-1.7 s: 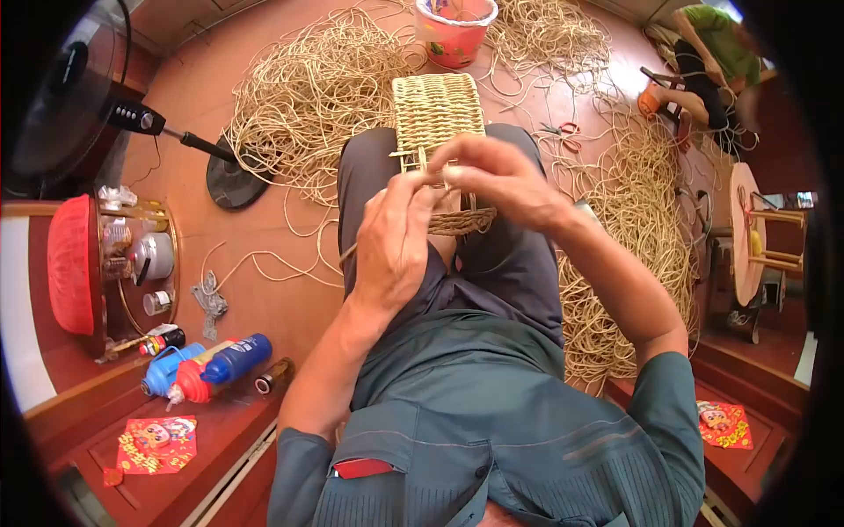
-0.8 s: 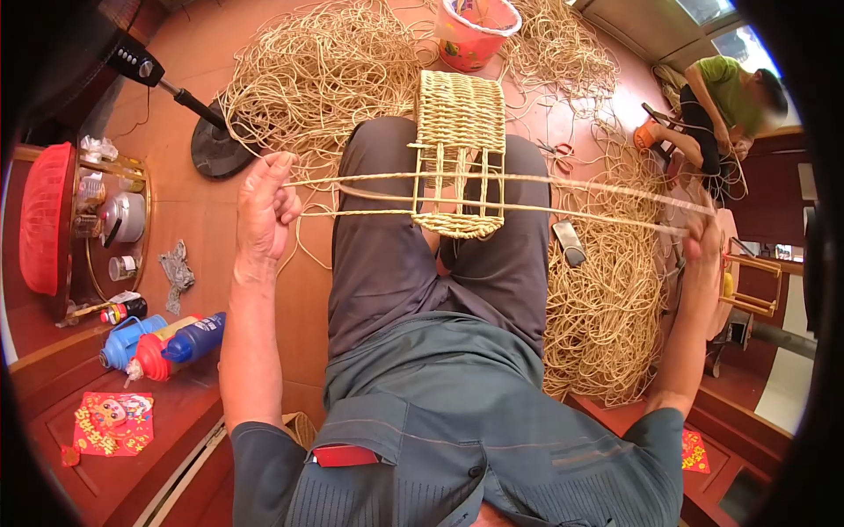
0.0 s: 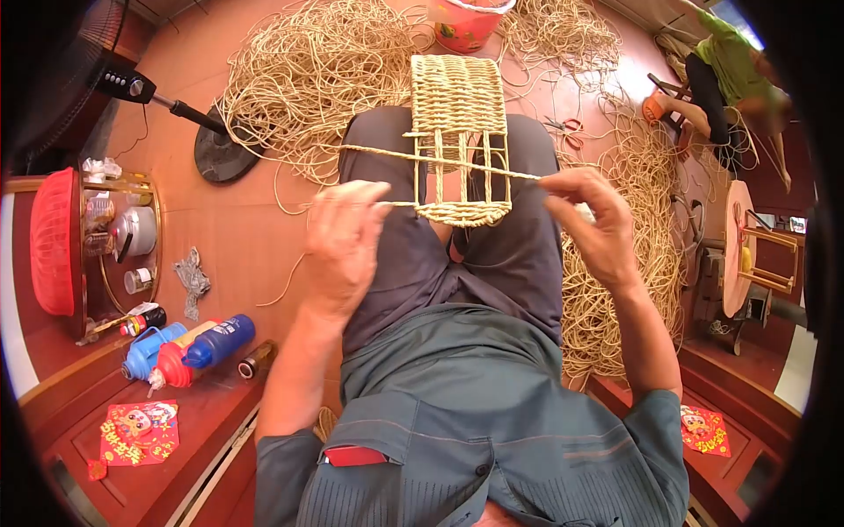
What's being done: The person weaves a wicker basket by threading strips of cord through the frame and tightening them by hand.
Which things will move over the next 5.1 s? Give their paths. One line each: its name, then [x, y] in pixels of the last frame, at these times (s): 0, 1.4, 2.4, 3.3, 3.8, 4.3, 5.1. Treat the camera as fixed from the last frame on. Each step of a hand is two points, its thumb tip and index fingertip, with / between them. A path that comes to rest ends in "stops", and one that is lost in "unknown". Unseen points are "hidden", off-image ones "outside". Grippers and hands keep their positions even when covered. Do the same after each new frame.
partly woven wicker basket: [459, 132] [460, 126] [470, 132] [468, 120] [475, 127] [481, 126] [495, 126]
strand of straw weaving cord: [455, 162] [383, 146] [521, 134] [396, 158] [500, 149] [514, 148] [518, 167]
left hand: [383, 205]/[382, 186] [452, 179]/[447, 165] [449, 198]/[446, 195] [464, 203]/[458, 198] [487, 219]/[502, 195] [497, 227]/[503, 203] [511, 230]/[520, 209]
right hand: [549, 202]/[544, 183] [431, 199]/[405, 179] [588, 131]/[593, 90] [460, 174]/[460, 114] [534, 179]/[534, 158] [517, 186]/[515, 150] [549, 201]/[535, 172]

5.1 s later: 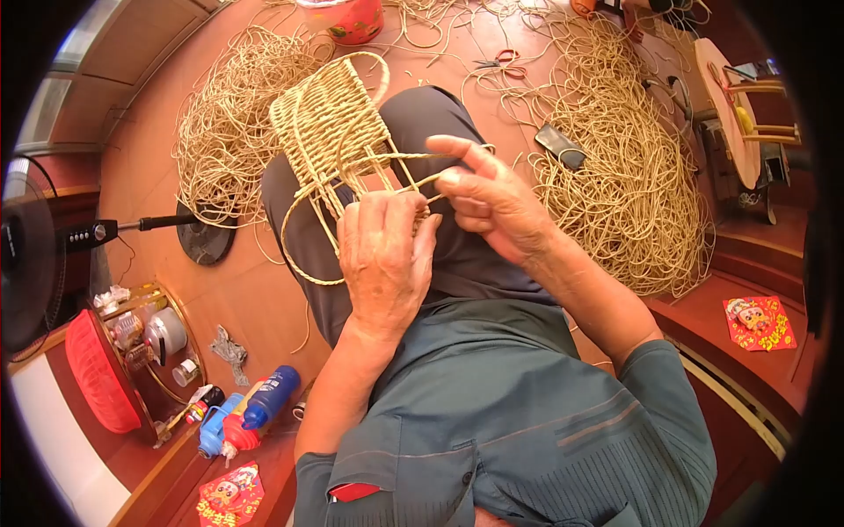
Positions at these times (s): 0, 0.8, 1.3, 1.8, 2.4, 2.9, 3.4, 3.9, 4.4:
strand of straw weaving cord: [402, 157] [568, 159] [456, 194] [512, 145] [447, 196] [457, 196] [440, 157] [421, 119] [556, 153]
left hand: [429, 222]/[422, 201] [436, 210]/[436, 208] [432, 209]/[425, 205] [421, 209]/[414, 207] [403, 212]/[392, 216] [404, 203]/[390, 214] [407, 208]/[398, 205] [409, 215]/[403, 208] [434, 197]/[423, 199]
right hand: [449, 177]/[431, 148] [656, 147]/[660, 153] [472, 182]/[451, 153] [585, 121]/[581, 115] [479, 182]/[455, 163] [630, 120]/[625, 102] [462, 198]/[436, 161] [421, 187]/[393, 144] [671, 122]/[666, 109]

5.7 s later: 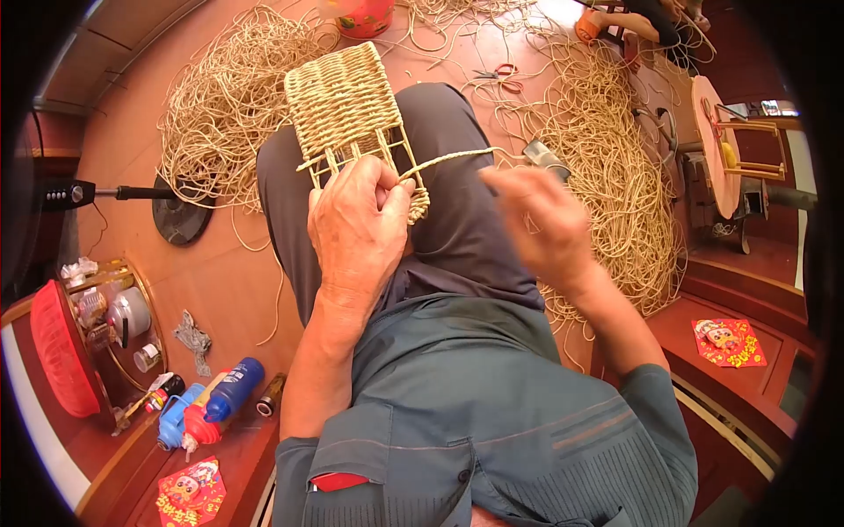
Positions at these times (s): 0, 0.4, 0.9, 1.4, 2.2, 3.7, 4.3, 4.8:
strand of straw weaving cord: [455, 155] [455, 145] [444, 138] [422, 162] [414, 166] [292, 202] [263, 232] [314, 199]
left hand: [405, 189]/[389, 195] [404, 172]/[392, 178] [405, 162]/[389, 150] [326, 204]/[322, 182] [344, 187]/[321, 135] [160, 266]/[155, 255] [176, 278]/[169, 274] [299, 215]/[299, 207]
right hand: [505, 200]/[490, 173] [434, 223]/[415, 180] [430, 219]/[414, 192] [401, 224]/[376, 197] [377, 255]/[360, 211] [334, 228]/[347, 224] stops

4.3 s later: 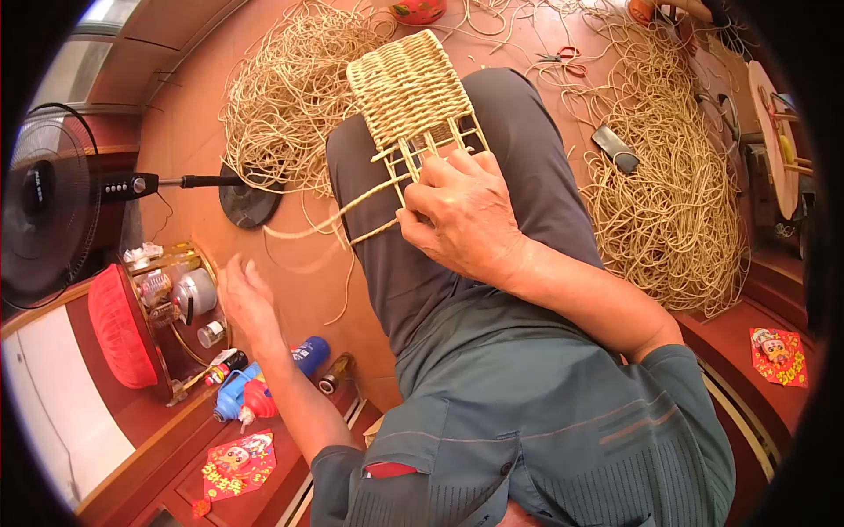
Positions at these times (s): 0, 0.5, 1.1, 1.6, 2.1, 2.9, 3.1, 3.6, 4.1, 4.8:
strand of straw weaving cord: [336, 217] [387, 186] [360, 242] [347, 260] [343, 258] [344, 248] [345, 246] [345, 245] [347, 243] [352, 242]
left hand: [246, 260]/[238, 257] [372, 201]/[372, 193] [405, 231]/[402, 210] [396, 213]/[407, 206] [398, 209]/[403, 204] [405, 208]/[413, 193] [407, 208]/[404, 184] [405, 208]/[397, 174] [406, 212]/[396, 181] [406, 214]/[391, 184]
right hand: [409, 214]/[424, 212] [409, 213]/[422, 210] [411, 212]/[426, 211] [422, 210]/[430, 208] [420, 206]/[416, 186] [428, 201]/[424, 192] [428, 199]/[422, 188] [431, 202]/[423, 197] [430, 205]/[436, 196] [422, 206]/[423, 202]

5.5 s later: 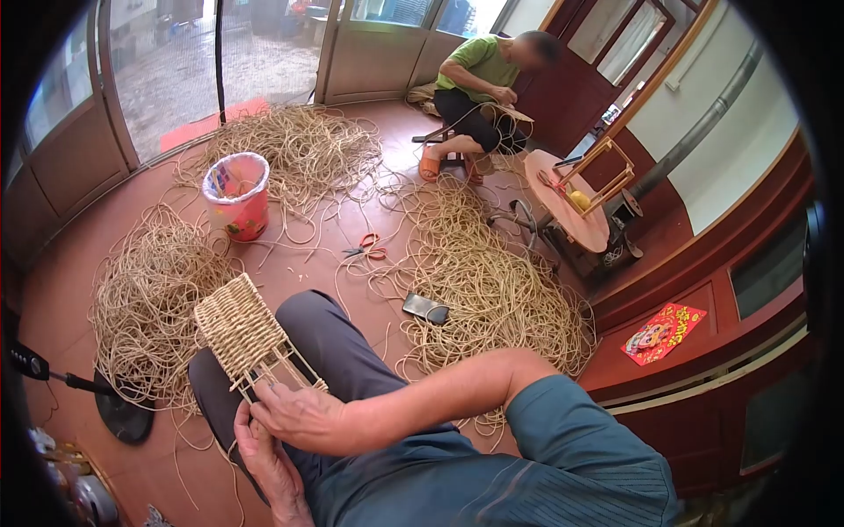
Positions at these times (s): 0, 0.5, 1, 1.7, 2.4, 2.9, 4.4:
strand of straw weaving cord: [232, 448] [238, 432] [334, 344] [340, 346] [266, 347] [251, 348] [273, 351]
left hand: [260, 420]/[249, 400] [257, 424]/[245, 403] [259, 422]/[259, 424] [257, 414]/[258, 414] [253, 416]/[256, 411] [255, 417]/[270, 405] [277, 398]/[273, 398]
right hand: [276, 421]/[264, 405] [271, 442]/[278, 434] [388, 289]/[407, 285] [517, 127]/[519, 110] [280, 410]/[269, 404] [262, 408]/[273, 400] [321, 331]/[303, 311]

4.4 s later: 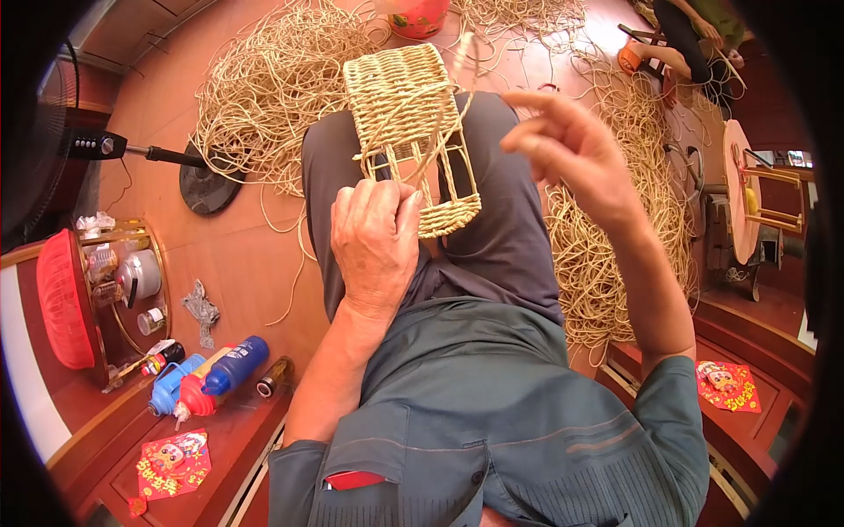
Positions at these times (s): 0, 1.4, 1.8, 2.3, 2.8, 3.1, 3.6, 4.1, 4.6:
strand of straw weaving cord: [435, 138] [346, 167] [321, 190] [465, 195] [565, 194] [594, 209] [536, 212] [504, 159] [490, 138]
left hand: [413, 197]/[407, 195] [463, 227]/[464, 190] [464, 249]/[468, 217] [484, 239]/[488, 208] [498, 215]/[492, 217] [497, 222]/[494, 217] [462, 210]/[456, 206] [469, 216]/[469, 207] [486, 218]/[486, 202]
right hand: [524, 137]/[504, 104] [458, 151]/[463, 138] [478, 196]/[463, 155] [518, 191]/[503, 171] [654, 187]/[661, 183] [709, 222]/[711, 225] [654, 185]/[649, 179] [503, 207]/[482, 167] [519, 181]/[501, 160]

